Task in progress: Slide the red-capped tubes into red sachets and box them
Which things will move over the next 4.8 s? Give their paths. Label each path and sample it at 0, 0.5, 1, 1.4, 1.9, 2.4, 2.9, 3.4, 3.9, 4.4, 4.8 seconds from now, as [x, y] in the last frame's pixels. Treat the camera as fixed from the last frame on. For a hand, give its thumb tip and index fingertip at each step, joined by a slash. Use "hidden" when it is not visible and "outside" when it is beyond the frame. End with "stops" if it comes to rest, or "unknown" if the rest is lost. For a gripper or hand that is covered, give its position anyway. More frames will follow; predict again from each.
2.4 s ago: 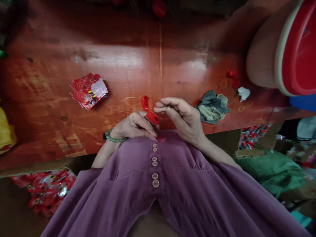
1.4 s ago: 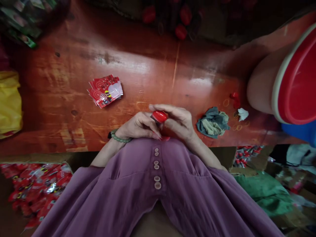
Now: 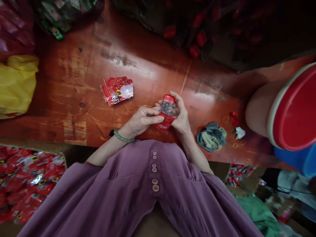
red-capped clear tube: [168, 105] [181, 114] [172, 136] [168, 130] [167, 130] [165, 120] [160, 116] [162, 112] [163, 110] [160, 115] [161, 113]
red printed sachet: [165, 122] [160, 120] [157, 123] [156, 127] [160, 127] [156, 113] [146, 104] [151, 97] [154, 98] [148, 103] [153, 100]
left hand: [166, 120]/[167, 121] [161, 123]/[159, 121] [154, 126]/[159, 125] [155, 129]/[162, 128] [155, 128]/[163, 127] [151, 125]/[145, 111] [155, 111]/[156, 113] [161, 111]/[160, 110] [161, 106]/[160, 108] [158, 114]/[157, 109] [163, 113]/[163, 114]
right hand: [160, 119]/[167, 93] [181, 112]/[180, 102] [170, 131]/[165, 120] [165, 125]/[159, 120] [163, 121]/[158, 119] [166, 114]/[161, 111] [154, 119]/[154, 106] [159, 116]/[158, 106] [160, 114]/[160, 103] [156, 122]/[157, 112] [158, 117]/[159, 115]

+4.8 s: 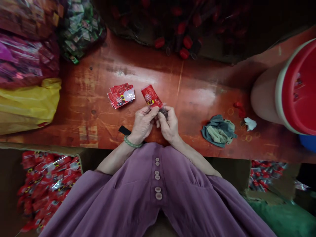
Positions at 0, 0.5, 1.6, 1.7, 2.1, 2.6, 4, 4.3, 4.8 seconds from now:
red-capped clear tube: [161, 109] [157, 104] [155, 98] [154, 98] [157, 100] [151, 101] [152, 101] stops
red printed sachet: [152, 97] [147, 93] [150, 87] [148, 88] [152, 88] [142, 91] [141, 93] [143, 93] [139, 95]
left hand: [160, 107]/[162, 109] [152, 99]/[154, 108] [149, 95]/[154, 102] [148, 94]/[152, 101] [154, 96]/[156, 101] [146, 90]/[148, 102] [147, 89]/[149, 94] [149, 90]/[151, 100] [147, 92]/[150, 94]
right hand: [158, 112]/[159, 112] [155, 108]/[157, 108] [156, 102]/[156, 103] [156, 102]/[155, 103] [157, 105]/[158, 98] [152, 104]/[151, 95] [152, 103]/[152, 95] [153, 104]/[151, 95] [150, 107]/[150, 95]

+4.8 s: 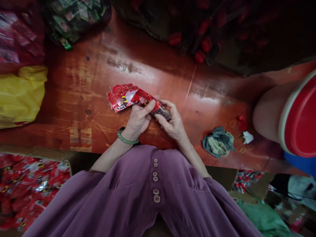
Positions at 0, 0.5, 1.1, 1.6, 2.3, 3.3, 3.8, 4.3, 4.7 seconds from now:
red-capped clear tube: [159, 111] [160, 110] [161, 110] [163, 109] [163, 112] [156, 126] [132, 135] hidden hidden
red printed sachet: [145, 101] [147, 98] [154, 98] [159, 105] [161, 110] [155, 126] [132, 135] hidden hidden
left hand: [157, 101]/[158, 101] [159, 103]/[156, 108] [162, 106]/[161, 108] [168, 114]/[163, 120] [167, 117]/[167, 119] [161, 132]/[163, 130] [137, 144]/[139, 145] [13, 190]/outside [123, 115]/[122, 104]
right hand: [155, 116]/[157, 101] [156, 116]/[157, 104] [158, 116]/[160, 100] [164, 115]/[161, 101] [162, 125]/[162, 107] [155, 134]/[148, 120] [131, 146]/[111, 138] [133, 112]/[125, 100] [133, 106]/[127, 102]

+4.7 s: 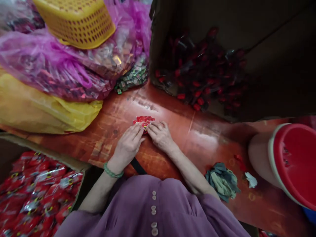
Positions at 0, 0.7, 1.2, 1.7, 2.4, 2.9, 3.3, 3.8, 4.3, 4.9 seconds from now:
red-capped clear tube: hidden hidden [162, 91] [170, 110] [179, 154] [174, 155] [172, 150] [173, 151] [165, 138] [165, 138]
red printed sachet: hidden hidden hidden [146, 124] [161, 140] [163, 148] [162, 147] [156, 142] [155, 131] [155, 127]
left hand: [143, 138]/[145, 129] [150, 130]/[148, 128] [143, 127]/[146, 128] [145, 126]/[146, 130] [158, 142]/[160, 144] [158, 146]/[163, 147] [158, 147]/[166, 143] [164, 148]/[171, 147] [162, 139]/[161, 137] [166, 134]/[161, 135]
right hand: [149, 132]/[144, 128] [160, 75]/[166, 65] [163, 92]/[163, 87] [169, 112]/[167, 105] [180, 149]/[172, 143] [172, 149]/[162, 142] [170, 144]/[163, 141] [169, 143]/[164, 142] [161, 140]/[159, 134] [162, 142]/[161, 132]

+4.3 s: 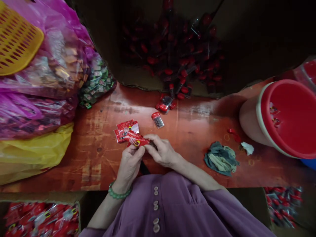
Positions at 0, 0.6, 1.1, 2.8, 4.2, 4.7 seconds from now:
red-capped clear tube: hidden hidden hidden [152, 87] [158, 140] [160, 141]
left hand: [143, 146]/[145, 142] [147, 140]/[144, 140] [146, 141]/[146, 143] [103, 155]/[88, 141] [160, 146]/[161, 145] [165, 147]/[166, 143]
right hand: [145, 146]/[142, 139] [148, 147]/[145, 135] [145, 145]/[146, 135] [156, 82]/[153, 83] [157, 157]/[151, 133] [158, 149]/[151, 129]

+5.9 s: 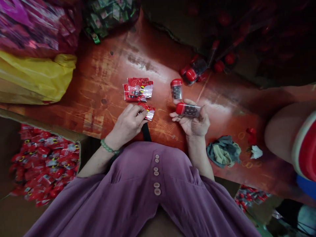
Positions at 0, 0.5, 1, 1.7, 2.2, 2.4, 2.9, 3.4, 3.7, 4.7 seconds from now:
red-capped clear tube: [188, 110] [184, 119] [160, 130] [115, 163] [175, 129] [169, 123] [165, 121] [160, 139] [159, 141] [155, 133]
red printed sachet: [147, 111] [144, 111] [140, 112] [144, 121] [146, 121] [149, 126] [145, 130] [145, 138] [145, 139] [140, 127]
left hand: [147, 118]/[149, 113] [146, 115]/[144, 116] [139, 115]/[140, 115] [144, 119]/[144, 120] [146, 126]/[145, 125] [146, 127]/[149, 125] [147, 130]/[146, 130] [149, 137]/[148, 137] [150, 140]/[150, 137] [141, 130]/[147, 128]
right hand: [204, 105]/[183, 100] [196, 113]/[182, 113] [163, 130]/[162, 124] [118, 164]/[118, 161] [177, 132]/[178, 126] [168, 125]/[169, 120] [165, 122]/[167, 118] [161, 143]/[160, 139] [160, 145]/[156, 140] [153, 135]/[150, 125]

